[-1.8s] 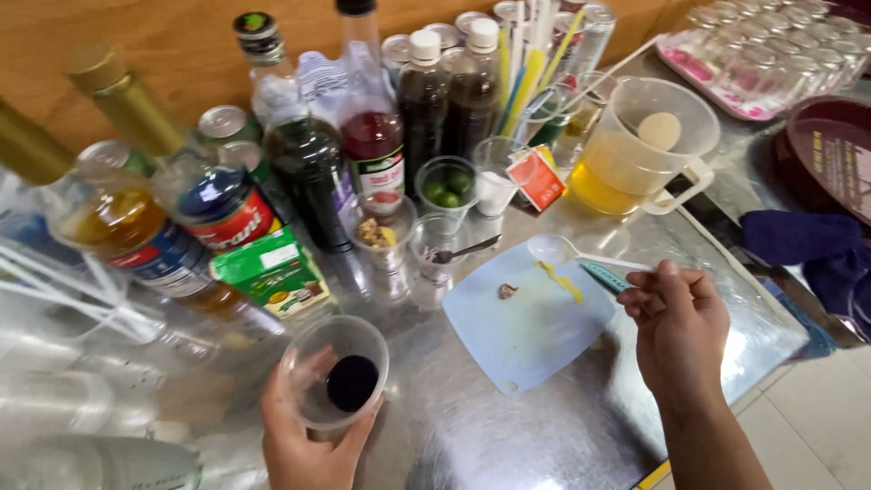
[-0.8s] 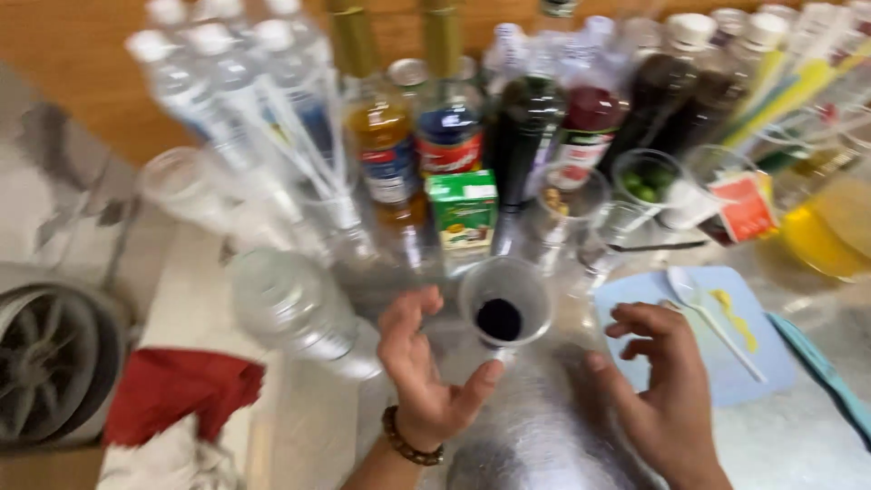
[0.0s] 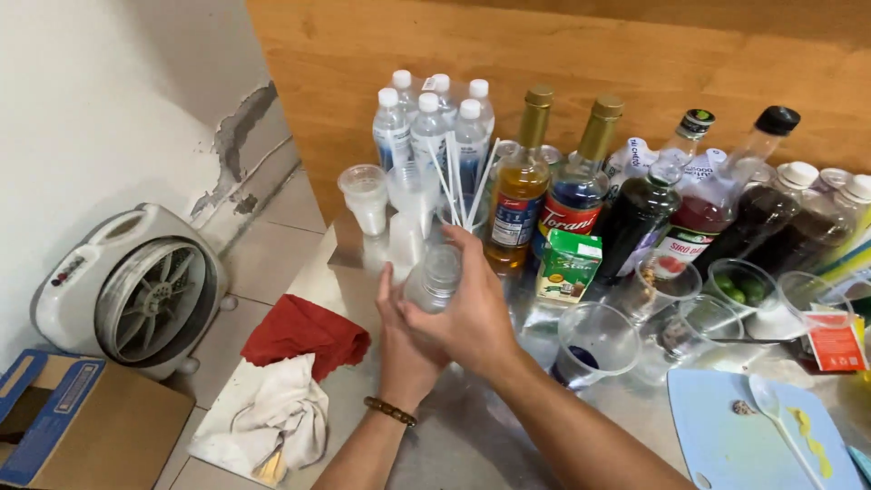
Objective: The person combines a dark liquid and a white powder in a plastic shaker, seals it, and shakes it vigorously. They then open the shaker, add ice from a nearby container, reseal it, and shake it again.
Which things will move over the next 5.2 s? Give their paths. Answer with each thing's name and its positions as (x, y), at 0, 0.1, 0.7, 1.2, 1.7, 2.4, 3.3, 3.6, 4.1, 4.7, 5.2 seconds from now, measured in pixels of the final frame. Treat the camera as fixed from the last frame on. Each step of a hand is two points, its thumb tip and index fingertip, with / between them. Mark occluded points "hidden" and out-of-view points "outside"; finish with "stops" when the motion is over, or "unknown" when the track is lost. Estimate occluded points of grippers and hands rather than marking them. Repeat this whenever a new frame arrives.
large clear plastic cup: (592, 348) (592, 348) (592, 348) (592, 348) (586, 341) (562, 274) (547, 257) (540, 261) (545, 256) stops
clear plastic shaker body: (427, 302) (430, 308) (466, 349) (501, 298) (498, 318) (514, 327) (509, 338) stops
clear domed shaker lid: (438, 272) (441, 271) (723, 323) (668, 399) (649, 393) (622, 384) stops
left hand: (456, 324)/(413, 275) (476, 344)/(409, 277) (499, 384)/(434, 292) (537, 334)/(474, 242) (527, 352)/(474, 257) (536, 368)/(484, 264) (538, 372)/(493, 271) (537, 370)/(492, 273) (538, 366)/(489, 264) (542, 375)/(503, 274) (540, 371)/(490, 264)
right hand: (400, 305)/(446, 226) (403, 306)/(434, 232) (782, 302)/(759, 290) (623, 400)/(682, 361) (559, 369)/(613, 312) (551, 290)/(570, 237) (531, 283)/(507, 302) (530, 283)/(497, 301) (544, 277)/(499, 297) (534, 293)/(505, 306) (543, 282)/(500, 297)

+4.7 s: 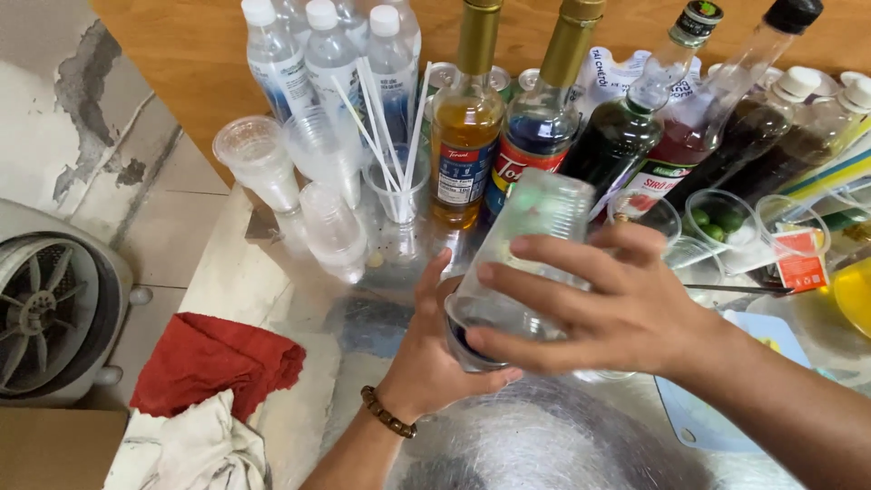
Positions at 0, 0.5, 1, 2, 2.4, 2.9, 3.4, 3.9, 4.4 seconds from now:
large clear plastic cup: (524, 256) (519, 245) (509, 229) (443, 206) (471, 250) (438, 332) (439, 294) (437, 297) (449, 293)
clear plastic shaker body: (476, 340) (479, 337) (468, 322) (484, 357) stops
left hand: (518, 374)/(458, 257) (516, 374)/(438, 247) (495, 373)/(417, 240) (488, 422)/(480, 300) (413, 348)/(431, 244) (382, 321)/(407, 246) (389, 299)/(396, 235) (385, 297)/(398, 236) (394, 296)/(409, 243)
right hand: (506, 305)/(471, 335) (513, 274)/(461, 314) (492, 288)/(522, 155) (424, 258)/(450, 155) (474, 278)/(504, 220) (523, 332)/(476, 291) (743, 303)/(807, 269) (731, 287)/(757, 261) (635, 222)/(653, 192)

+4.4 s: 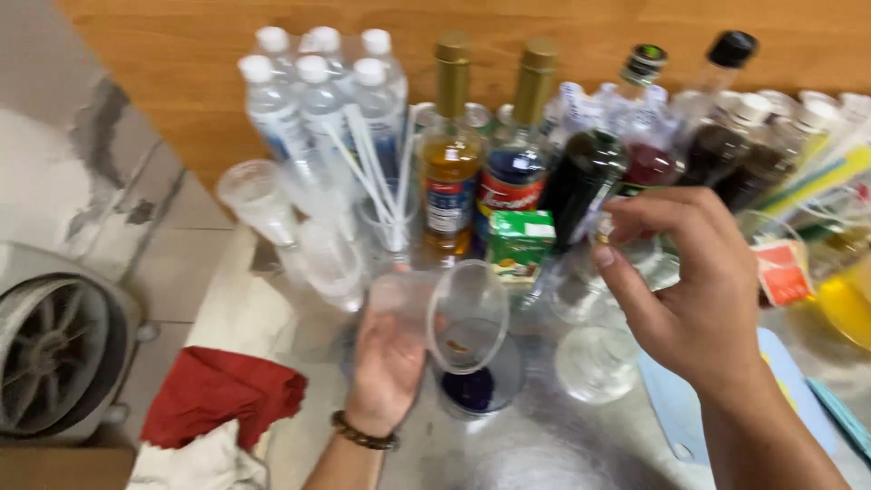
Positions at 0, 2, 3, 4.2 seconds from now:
large clear plastic cup: (442, 313) (358, 307) (429, 304) (449, 302)
white plastic spoon: hidden (725, 360) (491, 299) (489, 325)
left hand: (390, 318)/(404, 268) (362, 376)/(351, 313) (377, 276)/(412, 268) (402, 284)/(425, 254)
right hand: (603, 241)/(616, 214) (775, 413)/(772, 408) (530, 334)/(524, 320) (526, 360)/(540, 370)

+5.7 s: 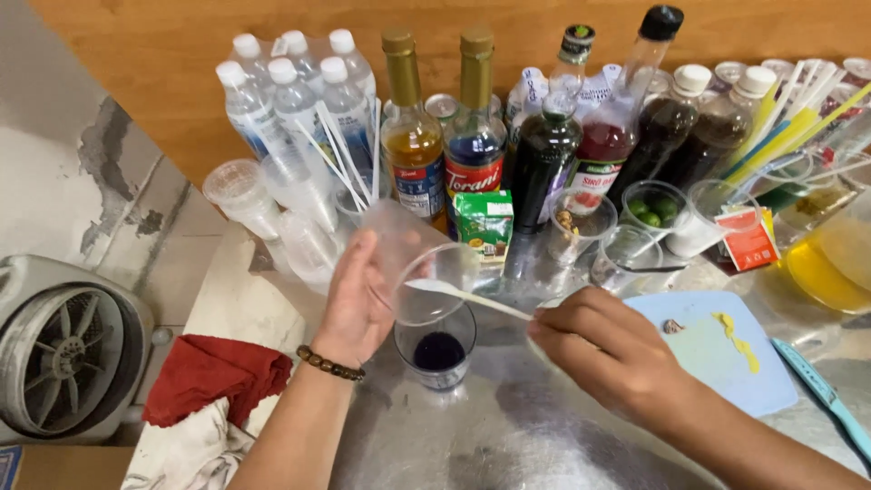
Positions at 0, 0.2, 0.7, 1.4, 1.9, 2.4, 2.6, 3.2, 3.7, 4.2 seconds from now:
large clear plastic cup: (415, 263) (413, 260) (326, 289) (355, 331) stops
white plastic spoon: (470, 297) (473, 311) (516, 298) (532, 300) (545, 282) (539, 285) (533, 283) (525, 270) (518, 202) (397, 201)
small clear plastic cup: hidden hidden hidden (218, 183) (231, 181) (220, 181) (225, 203) (176, 200) (254, 189) (374, 214)
stack of small clear plastic cups: (242, 197) (242, 197) (242, 197) (242, 197) (249, 208) (243, 221) (247, 238) (240, 232) stops
left hand: (374, 231)/(391, 222) (369, 230)/(386, 244) (327, 326)/(336, 324) (305, 331)/(265, 269) (247, 193)/(247, 189) (257, 210)/(225, 207) (272, 231)/(217, 220) (195, 218)/(162, 185) (305, 214)/(231, 145) (376, 246)/(385, 168)
right hand: (538, 340)/(535, 327) (524, 349)/(520, 337) (581, 322)/(587, 318) (592, 310)/(594, 312) (608, 294)/(609, 298) (600, 294)/(604, 306) (591, 297)/(592, 303) (587, 287)/(588, 292) (594, 216)/(600, 215) (423, 185)/(419, 157)

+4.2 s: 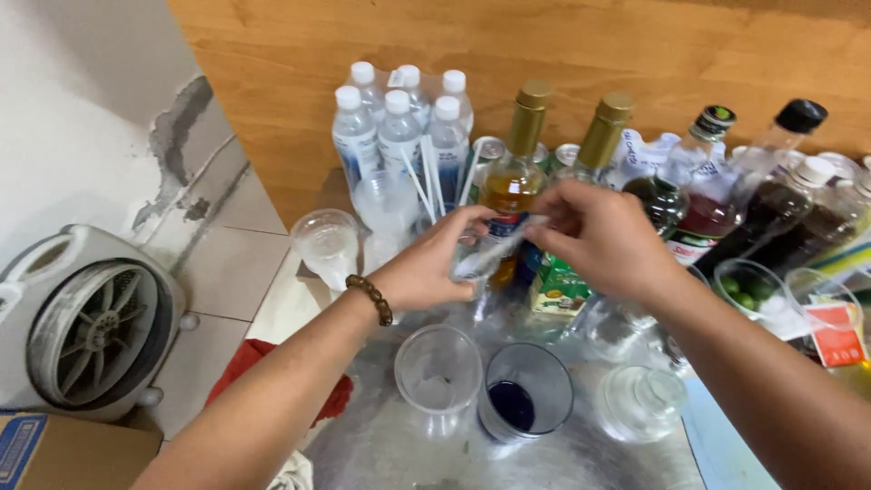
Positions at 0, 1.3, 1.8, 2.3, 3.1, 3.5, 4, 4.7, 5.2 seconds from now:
large clear plastic cup: (438, 374) (438, 374) (425, 329) (414, 318) stops
white plastic spoon: (499, 248) (508, 275) stops
clear plastic shaker body: (523, 393) (523, 393) (523, 393) (523, 393) (522, 406) (526, 403) (525, 401) (534, 392) (754, 411)
clear domed shaker lid: (640, 402) (641, 402) (574, 366) (548, 381) (558, 389) (564, 385) (560, 386) (557, 373) outside
small clear plastic cup: (479, 259) (493, 285) stops
left hand: (472, 290)/(492, 213) (483, 281)/(481, 225) (448, 374)/(430, 287) outside/(484, 336) (576, 450)/(496, 338) (574, 446)/(493, 332) (572, 452)/(495, 331) (568, 454)/(510, 332) (594, 473)/(555, 334)
right hand: (537, 239)/(535, 210) (623, 440)/(650, 356) (551, 429)/(593, 302) (527, 433)/(548, 302) (528, 384)/(546, 346) (531, 384)/(548, 340) (532, 392)/(547, 341) (525, 451)/(567, 325) outside

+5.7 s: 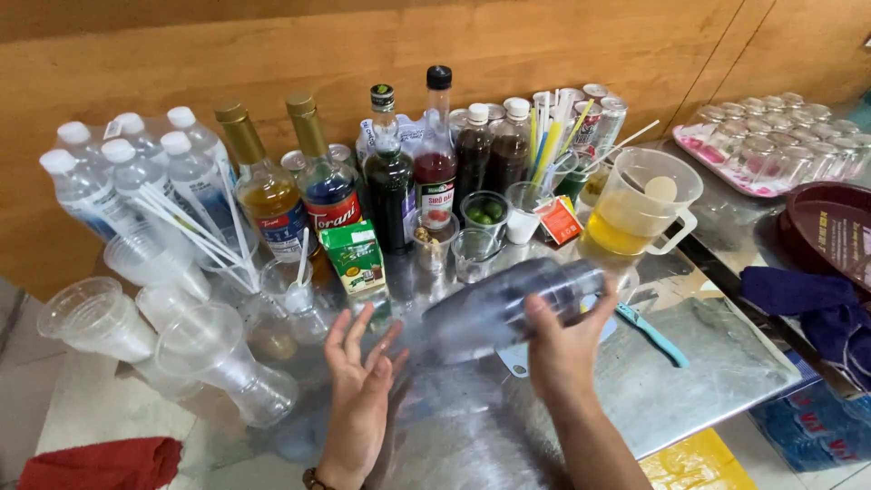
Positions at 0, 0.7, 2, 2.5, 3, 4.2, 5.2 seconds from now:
clear plastic shaker body: (476, 320) (505, 292) (433, 269) (392, 185) (401, 176) (387, 173) (400, 176)
clear domed shaker lid: (569, 289) (603, 270) (541, 232) (515, 132) (509, 138) (497, 156) (499, 144)
left hand: (377, 354)/(351, 309) (390, 340)/(374, 296) (380, 347)/(361, 307) (326, 246)/(291, 176) (361, 244)/(313, 168) (351, 229)/(320, 168) (353, 229)/(318, 169)
right hand: (553, 295)/(613, 278) (576, 278)/(613, 266) (505, 252)/(551, 219) (471, 173)/(559, 132) (464, 165)/(554, 122) (432, 174)/(530, 124) (459, 156)/(527, 130)

